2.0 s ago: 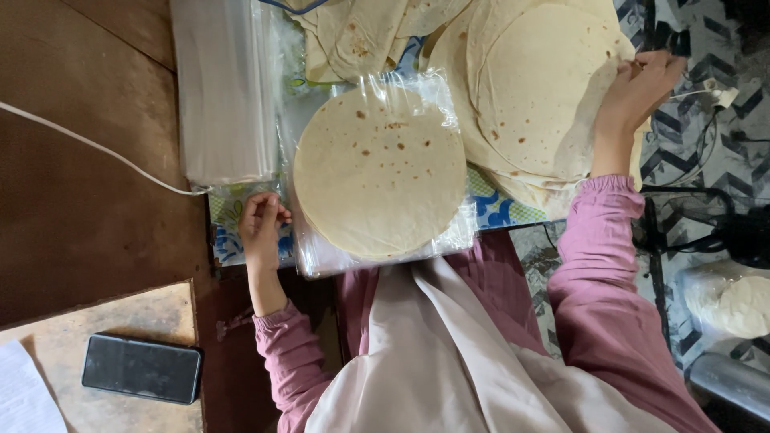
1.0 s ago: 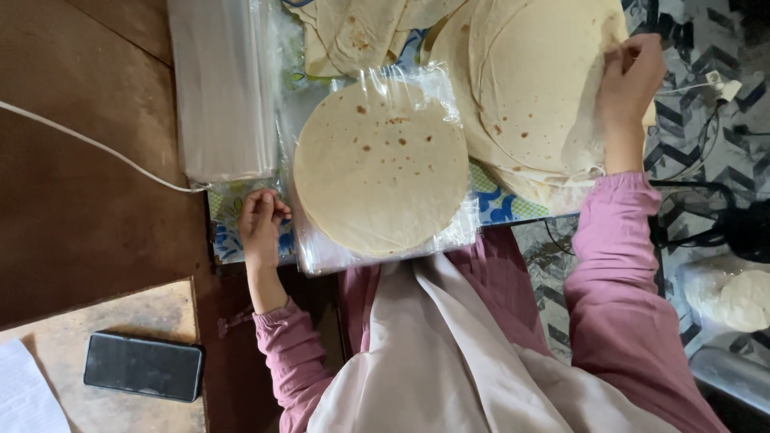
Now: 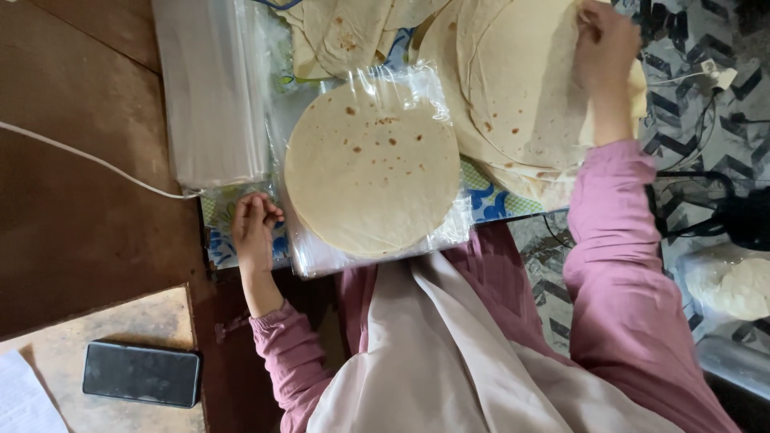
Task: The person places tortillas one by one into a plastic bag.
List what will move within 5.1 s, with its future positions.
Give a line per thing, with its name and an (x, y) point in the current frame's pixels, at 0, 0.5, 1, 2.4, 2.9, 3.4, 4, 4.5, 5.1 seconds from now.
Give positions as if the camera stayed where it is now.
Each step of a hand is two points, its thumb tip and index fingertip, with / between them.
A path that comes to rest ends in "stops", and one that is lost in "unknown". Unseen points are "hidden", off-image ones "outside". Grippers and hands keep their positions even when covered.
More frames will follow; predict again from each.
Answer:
lightly spotted round tortilla: (541, 77) (541, 77) (541, 77) (541, 77) (541, 85) (545, 77) (544, 75) (550, 72) (542, 293)
ragged tortilla dough trimming: (608, 54) (601, 43) (609, 58) (618, 85) (618, 85) (618, 85) (618, 85) hidden hidden
left hand: (257, 201)/(264, 197) (253, 204)/(259, 199) (256, 203)/(262, 198) (252, 202)/(258, 198) (255, 202)/(261, 198) (252, 203)/(258, 198) (251, 203)/(258, 199) (252, 203)/(258, 199) (415, 333)/(362, 233)
right hand: (592, 31)/(590, 5) (577, 44)/(572, 38) (538, 24)/outside (534, 36)/(533, 9) (511, 57)/(526, 30) (529, 73)/(507, 45) (485, 68)/(493, 32) (553, 148)/(537, 134) (602, 275)/(570, 268)

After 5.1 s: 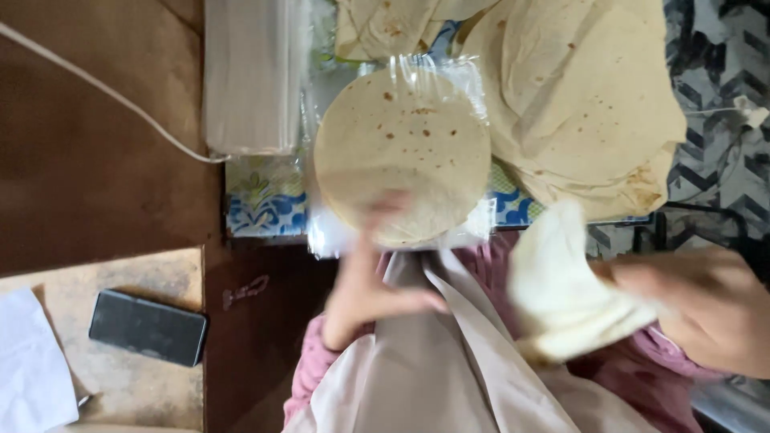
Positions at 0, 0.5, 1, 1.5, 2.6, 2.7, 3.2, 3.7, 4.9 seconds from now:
lightly spotted round tortilla: (571, 289) (443, 179) (396, 155) stops
left hand: (441, 310)/(402, 204) (358, 184)/(358, 177) (325, 150)/(316, 154) (328, 162)/(301, 152) (353, 199)/(327, 186) (353, 199)/(330, 189) (246, 110)/(204, 94) (256, 106)/(225, 77) (286, 96)/(234, 74)
right hand: (635, 278)/(604, 267) (549, 86)/(536, 83) (457, 107)/(461, 95) (459, 123)/(458, 88) (391, 190)/(376, 142) (391, 189)/(375, 143) (386, 185)/(372, 144) (386, 184)/(374, 144) (383, 167)/(381, 137)

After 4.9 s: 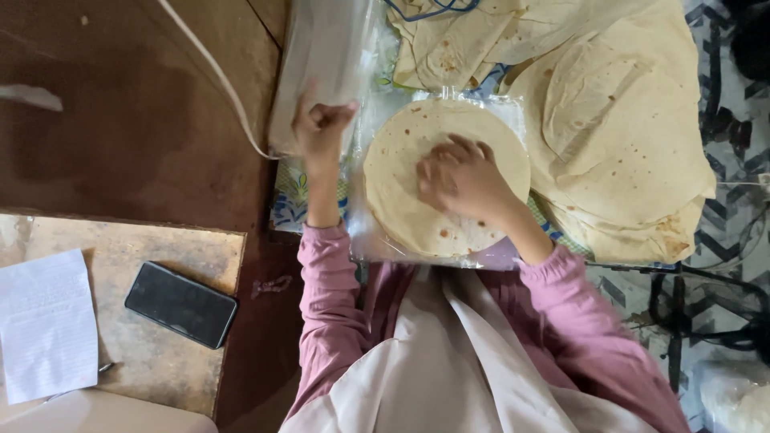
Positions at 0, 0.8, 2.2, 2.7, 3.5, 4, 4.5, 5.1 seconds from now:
round tortilla with tan spots: (626, 138) (626, 138) (626, 138) (626, 138) (626, 138) (647, 144) (706, 149) (451, 154)
clear plastic sheet: (331, 78) (386, 121) (429, 180) (438, 170) (435, 168) (443, 170) (443, 170) hidden
left hand: (346, 109)/(302, 84) (379, 93)/(375, 66) (323, 170)/(367, 208) (370, 138)/(365, 144) (354, 163)/(351, 164) (362, 175)/(353, 160) (375, 192)/(368, 174) (401, 190)/(391, 190)
right hand: (425, 185)/(426, 157) (411, 93)/(396, 88) (513, 209)/(567, 118) (512, 188)/(538, 131) (501, 197)/(510, 152) (628, 115)/(681, 101) outside/(758, 151) (523, 146)/(525, 111)

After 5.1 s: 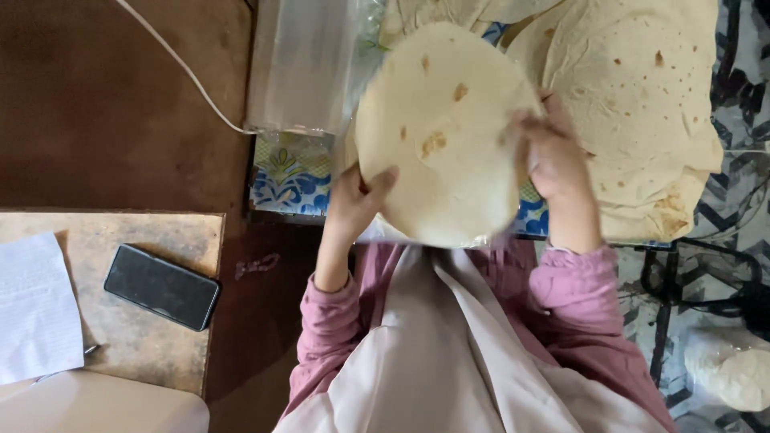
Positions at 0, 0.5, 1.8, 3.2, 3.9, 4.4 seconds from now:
round tortilla with tan spots: (445, 135) (431, 145) stops
clear plastic sheet: hidden hidden hidden (509, 163) (432, 151) (432, 142)
left hand: (392, 172)/(381, 172) (358, 167)/(348, 176) (388, 173)/(382, 152) (428, 249)/(401, 227) (349, 121)/(360, 132) (366, 119)/(350, 93)
right hand: (522, 124)/(525, 84) (506, 140)/(514, 87) (513, 129)/(509, 101) (544, 168)/(499, 96) (536, 123)/(528, 130) (514, 134)/(530, 105)

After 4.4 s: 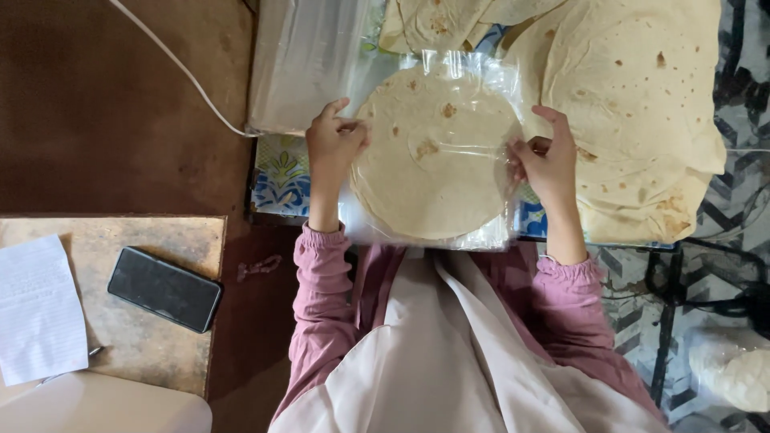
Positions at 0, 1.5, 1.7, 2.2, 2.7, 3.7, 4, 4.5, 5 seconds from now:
round tortilla with dark brown patches: (626, 93) (626, 93) (626, 93) (626, 93) (633, 100) (523, 330) (535, 271) (500, 293) (424, 146)
left hand: (366, 126)/(350, 100) (311, 82)/(311, 57) (280, 83)/(282, 58) (411, 156)/(412, 116) (453, 192)/(451, 166) (483, 312)/(450, 175) (399, 272)/(402, 236) (419, 246)/(434, 200) (367, 144)/(346, 96)
right hand: (515, 142)/(531, 113) (513, 146)/(512, 128) (516, 145)/(516, 130) (567, 129)/(610, 85) (554, 97)/(582, 49) outside (676, 171)/(637, 149) (553, 190)/(537, 170) (487, 142)/(483, 124)

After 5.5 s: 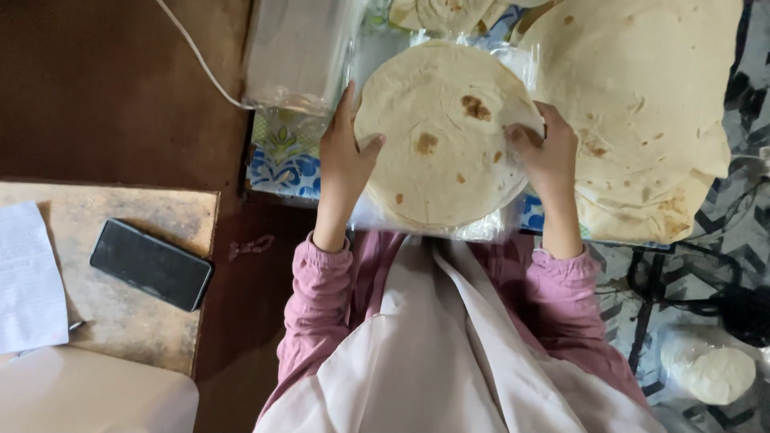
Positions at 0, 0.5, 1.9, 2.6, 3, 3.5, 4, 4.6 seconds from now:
clear plastic sheet: hidden hidden (311, 44) (333, 58) (380, 83) (405, 100) (351, 218) (433, 156)
left hand: (383, 141)/(348, 86) (301, 66)/(268, 37) (284, 76)/(266, 18) (356, 76)/(333, 57) (402, 82)/(391, 53) (379, 54)/(382, 38) (354, 52)/(368, 23) (323, 102)/(369, 120)
right hand: (516, 127)/(523, 103) (448, 181)/(470, 119) (447, 186)/(471, 120) (436, 175)/(456, 117) (409, 63)/(401, 49) (414, 65)/(415, 67) (384, 312)/(370, 314) (514, 186)/(522, 125)

